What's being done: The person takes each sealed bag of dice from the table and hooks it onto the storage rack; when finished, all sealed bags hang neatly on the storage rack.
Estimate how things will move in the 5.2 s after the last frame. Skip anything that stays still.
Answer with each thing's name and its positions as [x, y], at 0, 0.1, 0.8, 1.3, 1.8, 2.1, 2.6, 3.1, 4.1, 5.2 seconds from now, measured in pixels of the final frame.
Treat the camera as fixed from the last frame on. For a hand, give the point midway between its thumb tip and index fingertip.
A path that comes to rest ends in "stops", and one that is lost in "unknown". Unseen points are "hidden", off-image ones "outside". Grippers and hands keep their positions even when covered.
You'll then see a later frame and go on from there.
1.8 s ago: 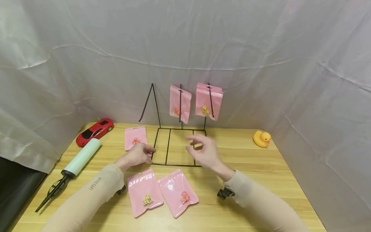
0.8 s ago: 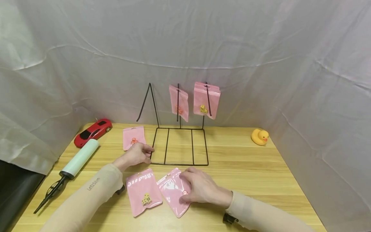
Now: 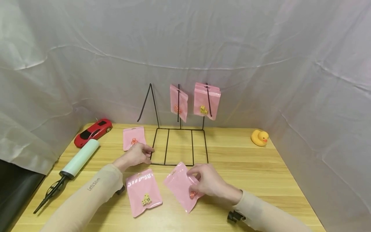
pink bag with orange dice: [183, 187] [184, 186] [191, 179] [189, 167] [187, 160] [187, 156] [187, 153] [185, 145] [183, 139] [182, 130]
right hand: [190, 182] [190, 180] [194, 172] [197, 163] [198, 159] [199, 157] [201, 154] [200, 147] [198, 142] [194, 133]

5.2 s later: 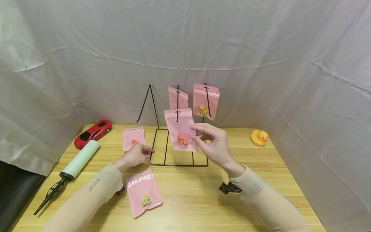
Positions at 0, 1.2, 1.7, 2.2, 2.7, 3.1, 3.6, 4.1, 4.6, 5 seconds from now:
pink bag with orange dice: [181, 130] [180, 120] [179, 115] [179, 112] [179, 109] [179, 107] [179, 111] stops
left hand: [154, 158] [154, 158] [154, 158] [154, 158] [154, 157] [154, 158] [154, 158] [145, 153] [129, 136] [130, 138]
right hand: [193, 133] [191, 122] [190, 117] [189, 114] [188, 111] [188, 112] [192, 121] [204, 140] [206, 147] [205, 151]

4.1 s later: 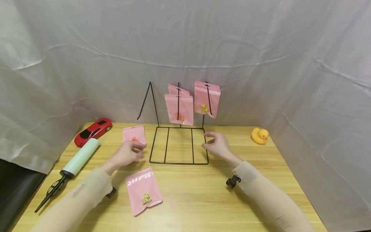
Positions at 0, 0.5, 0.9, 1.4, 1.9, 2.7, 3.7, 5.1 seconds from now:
pink bag with orange dice: [134, 137] [134, 137] [135, 137] [137, 136] [130, 132] [121, 134] [133, 141] [139, 134]
left hand: [146, 151] [129, 134] [130, 136] [129, 134] [125, 129] [112, 132] [121, 138] [128, 130]
right hand: [204, 139] [207, 145] [206, 149] stops

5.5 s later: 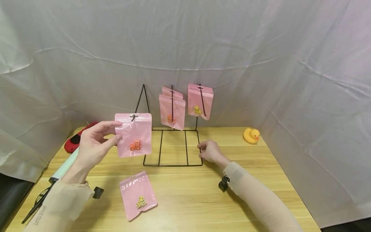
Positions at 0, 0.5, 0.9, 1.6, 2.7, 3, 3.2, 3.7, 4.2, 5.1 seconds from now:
pink bag with orange dice: [134, 135] [136, 131] [136, 128] [138, 121] [140, 110] [141, 109] [142, 108] stops
left hand: [122, 130] [125, 127] [126, 124] [128, 116] [131, 105] [133, 104] [134, 103] [133, 102] [125, 114] [136, 179]

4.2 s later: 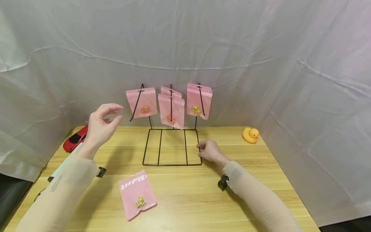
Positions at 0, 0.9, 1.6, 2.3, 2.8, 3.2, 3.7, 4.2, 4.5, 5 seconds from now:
pink bag with yellow dice: [137, 195] [139, 195] [139, 196] [138, 192] [138, 173] [136, 170] [135, 165] [135, 160] [133, 154] [131, 140]
left hand: [124, 113] [135, 178] [133, 185] [135, 179] [134, 165] [131, 160] [129, 156] [129, 151] [128, 145] [125, 130]

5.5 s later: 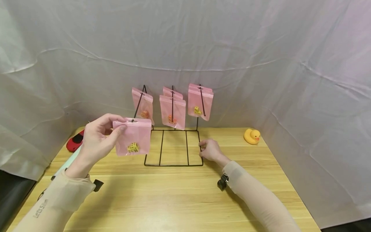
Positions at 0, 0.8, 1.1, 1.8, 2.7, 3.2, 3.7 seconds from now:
pink bag with yellow dice: [133, 137] [135, 133] [135, 130] [136, 127] [137, 122] [137, 116] [142, 111]
left hand: [127, 125] [130, 120] [130, 118] [131, 114] [131, 107] [131, 103] [135, 99]

